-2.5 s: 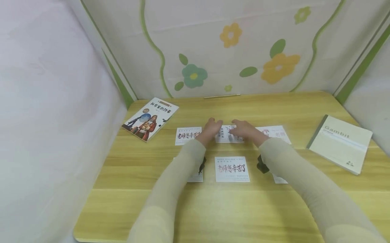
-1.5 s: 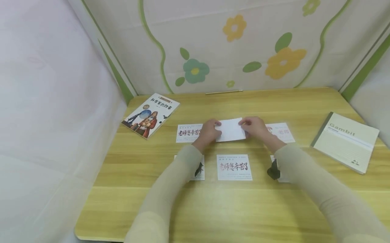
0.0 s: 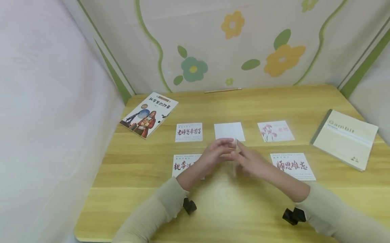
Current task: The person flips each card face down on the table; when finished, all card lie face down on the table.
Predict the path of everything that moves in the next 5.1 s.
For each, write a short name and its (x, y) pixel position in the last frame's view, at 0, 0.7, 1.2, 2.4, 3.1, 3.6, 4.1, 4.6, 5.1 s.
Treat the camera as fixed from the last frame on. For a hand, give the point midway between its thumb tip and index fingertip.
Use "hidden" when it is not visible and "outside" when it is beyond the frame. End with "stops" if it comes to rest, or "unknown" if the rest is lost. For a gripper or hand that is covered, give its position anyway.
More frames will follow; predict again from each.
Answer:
white card with red calligraphy: (235, 155) (236, 151) (236, 165) stops
white card reading 桃李满天下: (188, 167) (188, 167) (188, 167) (188, 167) (188, 167) (188, 167) (191, 168) (198, 158) (193, 154)
left hand: (232, 144) (237, 151) (227, 163) (179, 116) (186, 130) (182, 133) (180, 146) (191, 140) (185, 151)
right hand: (235, 145) (242, 143) (246, 164) (194, 122) (204, 124) (201, 134) (195, 162) (195, 146) (203, 154)

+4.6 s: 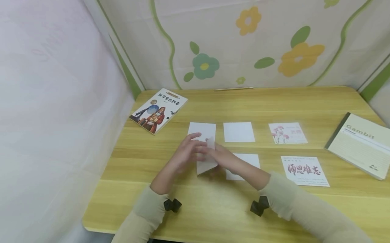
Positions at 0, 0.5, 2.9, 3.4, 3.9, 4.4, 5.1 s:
white card reading 桃李满天下: (206, 157) (201, 152) (199, 163) stops
white card with pink flowers: (288, 133) (288, 133) (290, 122) (287, 131) stops
white card reading 师恩难忘: (305, 171) (305, 171) (305, 171) (305, 171) (305, 171) (305, 169) (304, 157)
left hand: (199, 138) (193, 149) (279, 125) (276, 131) (286, 136) (289, 149) (288, 152)
right hand: (204, 145) (211, 153) unknown

